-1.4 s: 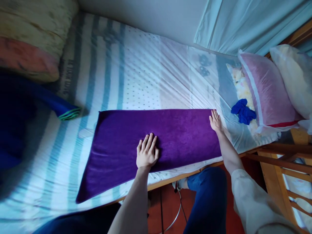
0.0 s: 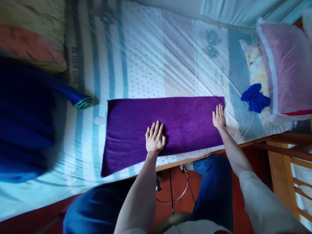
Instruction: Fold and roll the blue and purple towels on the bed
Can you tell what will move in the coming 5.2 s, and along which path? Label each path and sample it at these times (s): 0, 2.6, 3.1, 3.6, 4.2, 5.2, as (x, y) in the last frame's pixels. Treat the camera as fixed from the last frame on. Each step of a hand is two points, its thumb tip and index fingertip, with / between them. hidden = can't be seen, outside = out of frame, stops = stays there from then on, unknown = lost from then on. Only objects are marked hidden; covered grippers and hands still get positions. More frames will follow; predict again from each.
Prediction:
purple towel: (165, 127) (176, 135) (187, 155) hidden outside (180, 117)
left hand: (163, 135)/(163, 123) (178, 94)/(178, 93) (146, 47)/(159, 31) unknown
right hand: (213, 113)/(216, 105) (179, 156)/(175, 161) unknown

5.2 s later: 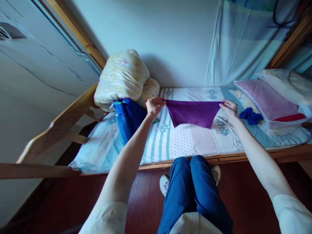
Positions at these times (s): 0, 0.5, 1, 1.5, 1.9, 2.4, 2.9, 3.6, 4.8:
purple towel: (193, 113) (190, 132) (190, 133) (190, 134) (188, 136) stops
left hand: (166, 101)/(164, 99) (172, 147)/(172, 146) (171, 149)/(169, 149) (171, 150)/(169, 149) (170, 148)/(170, 145) (180, 145)/(179, 138) (180, 145)/(179, 138) (180, 145)/(179, 138) (172, 155)/(176, 151)
right hand: (217, 102)/(220, 101) (210, 145)/(212, 145) (209, 145)/(213, 147) (209, 147)/(212, 147) (208, 144)/(208, 142) (201, 143)/(201, 136) (192, 133)/(194, 127) (197, 143)/(198, 135) (210, 152)/(205, 149)

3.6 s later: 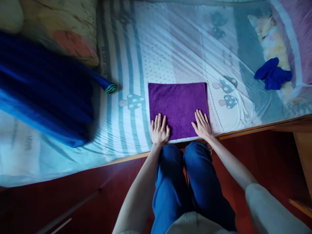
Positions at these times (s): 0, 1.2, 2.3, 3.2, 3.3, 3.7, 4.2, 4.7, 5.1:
left hand: (168, 126)/(165, 115) (158, 142)/(162, 134) (157, 131)/(157, 130) (154, 135)/(153, 140) (154, 135)/(153, 139) (153, 136)/(152, 139) (154, 135)/(152, 137) (156, 140)/(152, 132) (160, 139)/(166, 129)
right hand: (192, 122)/(194, 110) (210, 133)/(204, 128) (207, 124)/(206, 123) unknown

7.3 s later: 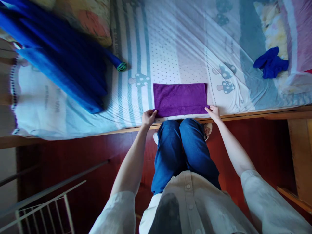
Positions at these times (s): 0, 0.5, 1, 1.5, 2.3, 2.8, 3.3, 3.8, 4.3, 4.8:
left hand: (156, 111)/(154, 115) (156, 111)/(155, 114) (164, 118)/(164, 110) (163, 111)/(166, 104) (159, 113)/(161, 107) (156, 106)/(155, 108) (156, 108)/(156, 110) (156, 108)/(155, 109) (160, 112)/(160, 105) (162, 111)/(168, 102)
right hand: (204, 107)/(206, 110) (203, 106)/(206, 109) (202, 114)/(200, 106) (201, 109)/(196, 102) (203, 110)/(200, 106) (201, 102)/(203, 104) (201, 104)/(205, 107) (201, 103)/(205, 106) (203, 106)/(203, 101) (203, 107)/(196, 100)

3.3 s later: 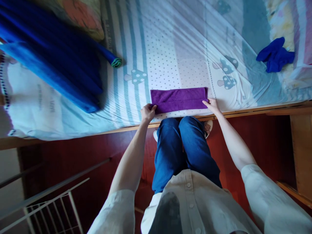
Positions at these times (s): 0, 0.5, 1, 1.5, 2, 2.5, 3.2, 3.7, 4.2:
purple towel: (178, 100) (179, 100) (179, 100) (179, 98) (182, 106) (182, 103) (181, 101) (179, 101) (173, 94)
left hand: (155, 106)/(154, 108) (155, 106)/(153, 107) (159, 110)/(158, 103) (161, 109)/(167, 99) (159, 117)/(167, 108) (157, 103)/(155, 100) (154, 99)/(152, 97) (163, 106)/(163, 107) (155, 89)/(153, 87)
right hand: (201, 101)/(205, 104) (201, 100)/(205, 103) (203, 103)/(203, 98) (203, 104)/(196, 97) (206, 111)/(199, 105) (203, 101)/(204, 100) (204, 97)/(206, 98) (201, 108)/(200, 98) (166, 99)/(162, 77)

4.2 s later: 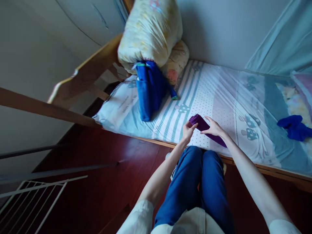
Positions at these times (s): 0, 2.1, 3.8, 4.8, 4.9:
purple towel: (207, 130) (162, 86) (169, 94) stops
small blue towel: (293, 126) (293, 126) (285, 130) (264, 173) (264, 177)
left hand: (198, 123)/(195, 121) (170, 107)/(158, 99) (211, 150)/(223, 146) outside outside
right hand: (201, 132)/(203, 116) (153, 89)/(165, 75) (283, 137)/(284, 134) outside outside

